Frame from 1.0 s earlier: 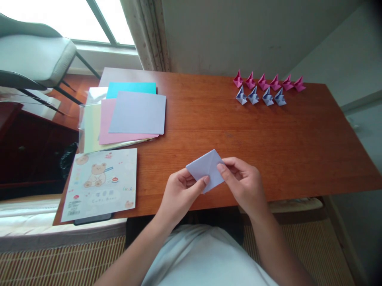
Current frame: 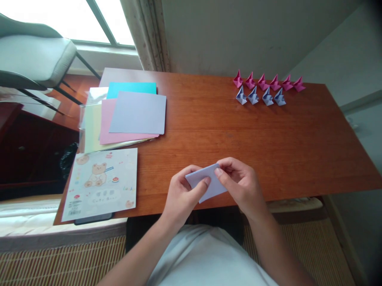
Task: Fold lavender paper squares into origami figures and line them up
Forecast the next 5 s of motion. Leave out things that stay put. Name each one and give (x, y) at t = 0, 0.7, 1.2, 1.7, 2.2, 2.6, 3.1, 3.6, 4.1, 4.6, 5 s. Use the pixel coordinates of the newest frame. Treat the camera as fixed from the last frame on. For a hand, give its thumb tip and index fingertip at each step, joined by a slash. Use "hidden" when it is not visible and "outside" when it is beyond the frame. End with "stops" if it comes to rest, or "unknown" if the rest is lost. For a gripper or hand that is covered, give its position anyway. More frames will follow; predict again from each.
folded lavender origami paper: (207, 182) (213, 177) (223, 169) (219, 175) (213, 181) (213, 182) (214, 186) (208, 182) (206, 172) stops
left hand: (212, 178)/(207, 182) (214, 179)/(212, 177) (216, 185)/(207, 189) (200, 173)/(201, 170) (203, 173)/(201, 178) (203, 175)/(202, 180) (206, 179)/(205, 182) (198, 171)/(201, 172) (197, 179)/(204, 173) stops
right hand: (216, 169)/(214, 174) (224, 165)/(223, 171) (235, 157)/(234, 162) (227, 161)/(227, 166) (218, 165)/(216, 169) (216, 165)/(215, 167) (213, 167)/(212, 172) (208, 168)/(206, 169) (208, 160)/(206, 158) (215, 183)/(210, 173) (216, 181)/(210, 175)

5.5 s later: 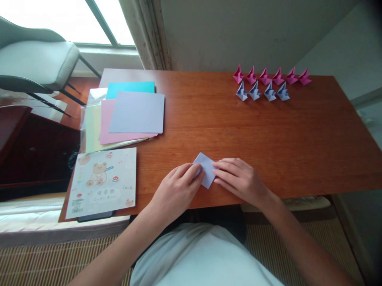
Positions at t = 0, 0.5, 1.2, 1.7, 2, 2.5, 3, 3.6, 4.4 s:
left hand: (196, 182)/(203, 174) (196, 185)/(203, 174) (196, 186)/(203, 177) (196, 182)/(202, 177) (200, 185)/(204, 179) (199, 177)/(202, 177) (201, 178)/(203, 176) (198, 172)/(201, 173) (202, 177)/(210, 165)
right hand: (219, 179)/(210, 174) (224, 174)/(215, 166) (216, 177)/(210, 176) (214, 183)/(210, 177) (215, 178)/(210, 178) (217, 179)/(214, 167) (220, 171)/(216, 172) (217, 168)/(214, 170) (217, 169)/(215, 171)

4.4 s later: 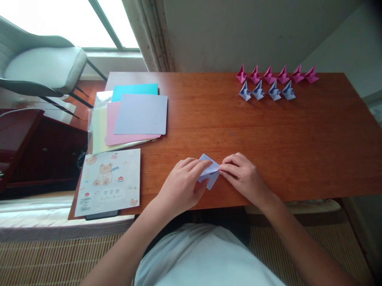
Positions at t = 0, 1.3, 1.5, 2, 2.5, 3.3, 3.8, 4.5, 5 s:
left hand: (204, 178)/(213, 166) (199, 169)/(203, 155) (200, 168)/(204, 156) (198, 168)/(203, 157) (202, 174)/(207, 163) (210, 183)/(212, 165) (211, 182)/(210, 165) stops
right hand: (220, 170)/(217, 172) (213, 163)/(218, 168) (211, 161)/(216, 166) (210, 158)/(213, 163) (211, 157)/(213, 164) (210, 157)/(213, 163) (210, 157)/(213, 163) (218, 160)/(218, 162) (217, 164)/(218, 168)

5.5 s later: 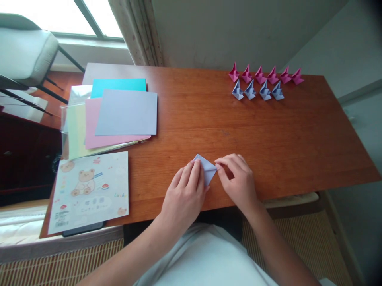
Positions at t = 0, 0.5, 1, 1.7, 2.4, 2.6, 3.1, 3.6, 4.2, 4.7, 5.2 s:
folded lavender origami paper: (205, 169) (204, 170) (203, 170) (201, 172) (199, 172) (200, 171) (200, 170) (201, 171) (200, 172) (201, 168) (201, 176)
left hand: (205, 184)/(203, 167) (206, 186)/(203, 166) (217, 199)/(210, 169) (205, 200)/(200, 172) (193, 198)/(188, 175) (207, 198)/(200, 175) (210, 196)/(204, 173) (206, 196)/(202, 174) (196, 191)/(202, 175) (199, 187)/(204, 173) (191, 173)/(191, 163)
right hand: (220, 165)/(214, 165) (211, 169)/(199, 162) (213, 167)/(198, 160) (215, 169)/(198, 162) (214, 168)/(199, 163) (209, 168)/(200, 163) (207, 169)/(202, 163) (222, 167)/(216, 161) (210, 172)/(211, 176) (208, 185)/(199, 179) (222, 186)/(208, 183)

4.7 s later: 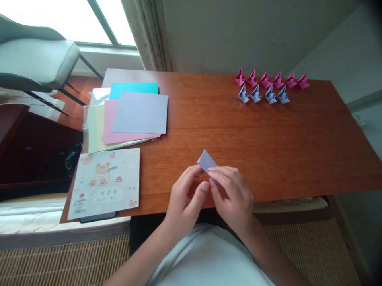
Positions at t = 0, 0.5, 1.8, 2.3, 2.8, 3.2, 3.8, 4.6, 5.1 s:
folded lavender origami paper: (208, 164) (207, 173) (205, 167) (203, 165) stops
left hand: (206, 182)/(210, 169) (198, 169)/(198, 160) (196, 178)/(202, 176) (195, 173)/(200, 161) (195, 174)/(203, 163) (197, 174)/(203, 164) (207, 185)/(208, 164) (207, 184)/(207, 164) (199, 171)/(203, 156)
right hand: (214, 181)/(206, 174) (227, 183)/(214, 178) (216, 175)/(209, 176) (210, 165)/(211, 167) (207, 162)/(210, 166) (207, 161)/(211, 166) (207, 160)/(211, 165) (206, 160)/(209, 163) (208, 160)/(208, 163)

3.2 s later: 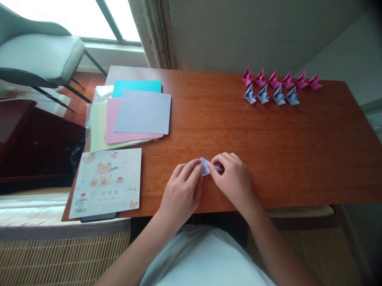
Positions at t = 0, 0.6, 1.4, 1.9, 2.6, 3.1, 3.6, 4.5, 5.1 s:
left hand: (199, 177)/(206, 166) (209, 189)/(210, 167) (209, 187)/(210, 167) (202, 174)/(206, 159) (205, 179)/(209, 163) (206, 183)/(207, 166) (206, 182)/(208, 166) (202, 179)/(207, 166) (196, 171)/(202, 155)
right hand: (210, 163)/(214, 168) (210, 163)/(214, 168) (209, 162)/(212, 166) (211, 162)/(211, 165) (211, 161)/(210, 165) (219, 164)/(215, 162) (216, 182)/(209, 172) (211, 165)/(210, 163) (208, 164)/(208, 165)

